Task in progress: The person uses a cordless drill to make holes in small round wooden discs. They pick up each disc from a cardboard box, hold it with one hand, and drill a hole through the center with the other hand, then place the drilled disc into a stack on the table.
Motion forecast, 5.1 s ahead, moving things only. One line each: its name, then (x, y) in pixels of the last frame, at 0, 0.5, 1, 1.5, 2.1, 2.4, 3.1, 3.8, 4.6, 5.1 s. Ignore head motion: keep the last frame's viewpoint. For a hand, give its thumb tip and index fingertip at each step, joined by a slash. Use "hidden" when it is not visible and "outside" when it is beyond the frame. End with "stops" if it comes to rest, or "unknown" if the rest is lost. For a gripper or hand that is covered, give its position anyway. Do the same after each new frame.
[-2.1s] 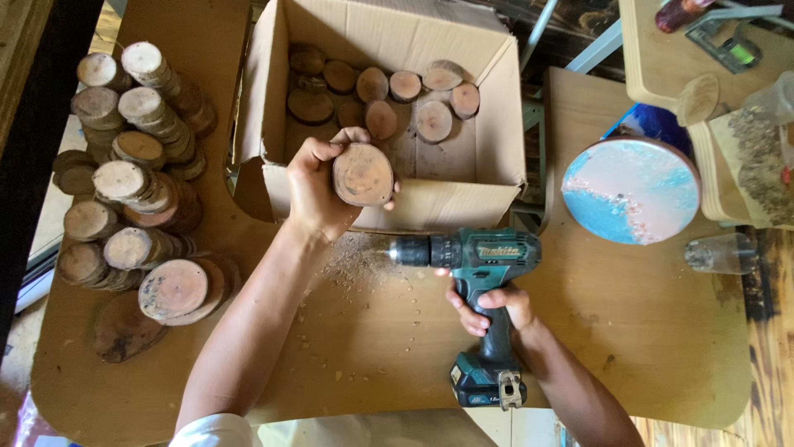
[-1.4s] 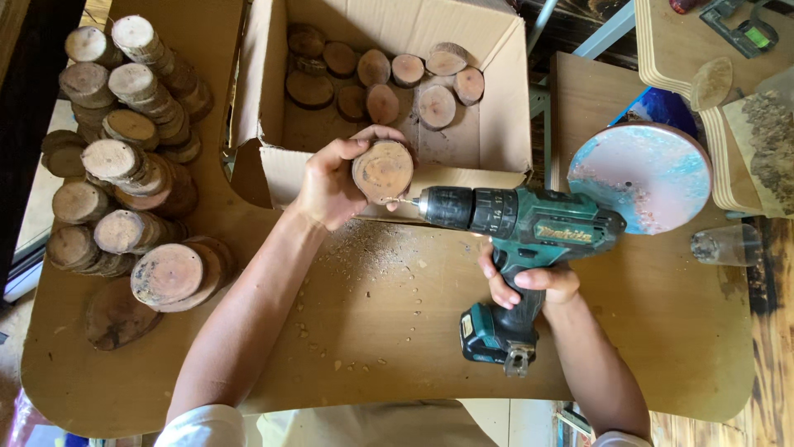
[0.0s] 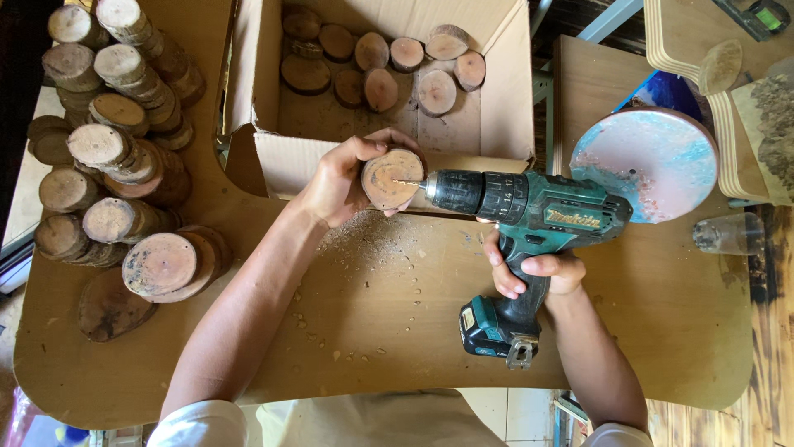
teal and black cordless drill: (531, 236) (539, 231) (543, 230) (540, 240) (536, 245) (536, 240) (528, 237) (516, 236) stops
round wooden disc: (392, 179) (395, 176) (400, 177) (405, 169) (397, 163) stops
left hand: (379, 151)/(417, 148) (381, 152)/(418, 148) (388, 157)/(420, 150) (404, 173)/(424, 144) (394, 187)/(407, 143) (397, 191)/(406, 141) (407, 201)/(409, 141) stops
right hand: (529, 269)/(494, 255) (535, 264)/(500, 244) (537, 264)/(503, 243) (527, 271)/(494, 251) (516, 276)/(494, 252) (515, 273)/(495, 255) (518, 264)/(499, 245) (509, 266)/(476, 227) (506, 266)/(474, 224) (503, 267)/(474, 228)

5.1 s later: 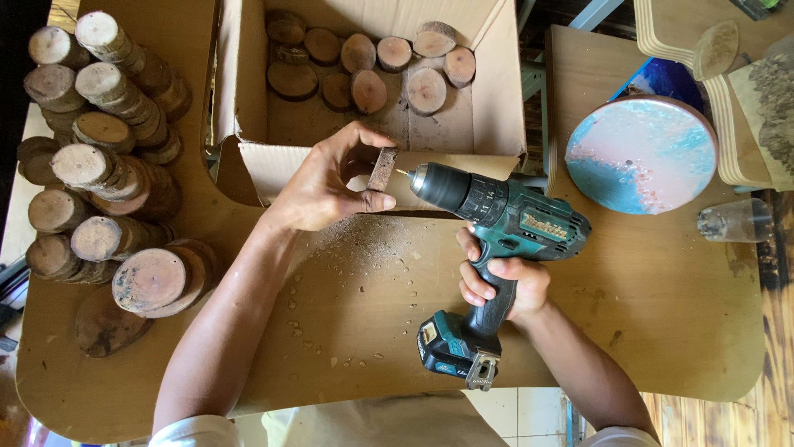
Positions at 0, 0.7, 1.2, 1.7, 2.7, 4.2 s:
teal and black cordless drill: (502, 240) (501, 238) (499, 235) (498, 204) (505, 193) (507, 243)
round wooden disc: (381, 173) (381, 172) (379, 171) (370, 157) (362, 144) (380, 190)
left hand: (394, 212)/(391, 150) (394, 211)/(390, 151) (391, 209)/(389, 149) (386, 195)/(377, 137) (383, 184)/(364, 113) (372, 218)/(381, 159)
right hand: (495, 270)/(464, 231) (494, 266)/(473, 242) (496, 261)/(477, 246) (498, 227)/(477, 219) (506, 225)/(478, 210) (519, 269)/(483, 252)

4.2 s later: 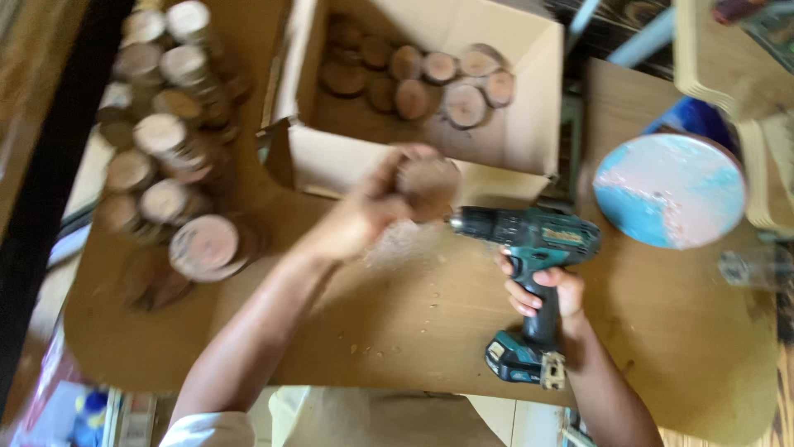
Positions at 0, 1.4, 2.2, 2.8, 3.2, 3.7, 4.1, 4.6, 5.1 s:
teal and black cordless drill: (533, 255) (525, 257) (529, 250) (529, 251) (531, 255) (531, 249) (528, 253) (538, 254) (547, 235)
round wooden disc: (344, 78) (344, 78) (381, 77) (418, 76) (433, 92) (402, 140) (405, 121) (394, 136) (397, 147)
left hand: (417, 211)/(432, 158) (189, 243)/(126, 185) (365, 78)/(372, 73) (409, 94)/(419, 52) (405, 52)/(464, 47) (390, 87)/(419, 107) (382, 102)/(408, 79) (370, 85)/(432, 103) (371, 93)/(419, 119)

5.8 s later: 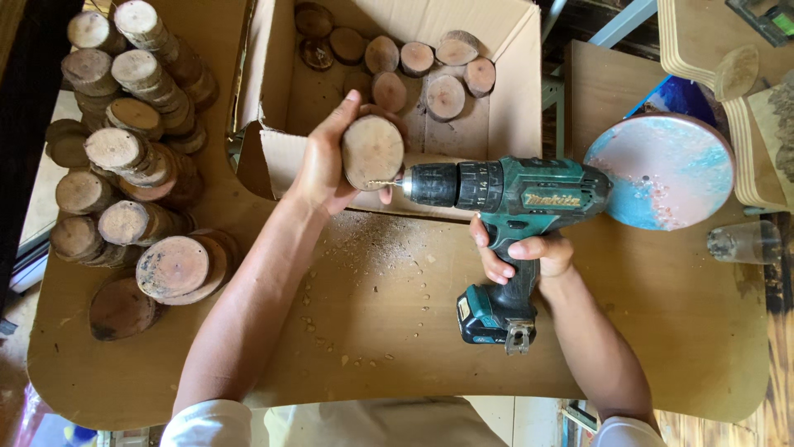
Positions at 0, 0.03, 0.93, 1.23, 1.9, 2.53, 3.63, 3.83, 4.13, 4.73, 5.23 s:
teal and black cordless drill: (516, 221) (516, 220) (539, 214) (537, 214) (523, 224) (506, 216) stops
round wooden disc: (373, 151) (374, 152) (387, 164) (385, 164) (378, 158) (371, 151) (368, 159) stops
left hand: (355, 94)/(397, 121) (356, 95)/(399, 122) (373, 105)/(414, 135) (367, 107)/(411, 133) (360, 121)/(393, 133) (345, 133)/(375, 129) (345, 161)/(372, 134) (347, 161)/(372, 132) (349, 166)/(373, 134) stops
right hand: (517, 256)/(483, 235) (517, 256)/(484, 236) (535, 249)/(501, 219) (535, 248)/(501, 220) (512, 255)/(482, 232) (513, 245)/(467, 229) (515, 250)/(480, 240) (514, 253)/(479, 242) (515, 249)/(481, 240) stops

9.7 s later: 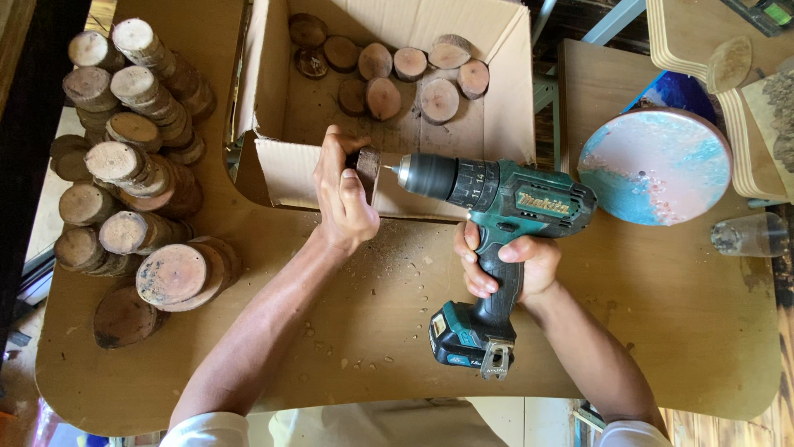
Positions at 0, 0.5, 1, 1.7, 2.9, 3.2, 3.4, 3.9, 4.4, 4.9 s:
teal and black cordless drill: (504, 223) (506, 225) (505, 227) (503, 227) (503, 235) (502, 236) (505, 239) (508, 244) (503, 242) (518, 240)
round wooden disc: (367, 171) (368, 174) (369, 175) (369, 175) (370, 175) (368, 175) (368, 175) (367, 172) (383, 178) (329, 147)
left hand: (343, 171)/(370, 148) (342, 174)/(372, 150) (341, 175)/(370, 150) (345, 177)/(372, 152) (343, 176)/(373, 145) (342, 174)/(373, 144) (341, 174)/(371, 145) (340, 170)/(370, 144) (359, 178)/(385, 154) (319, 144)/(336, 122)
right hand: (507, 260)/(473, 246) (510, 263)/(476, 249) (509, 263)/(475, 249) (509, 264)/(474, 250) (512, 276)/(474, 259) (512, 275)/(475, 258) (513, 278)/(476, 260) (515, 281)/(479, 263) (510, 282)/(474, 262) (521, 282)/(486, 260)

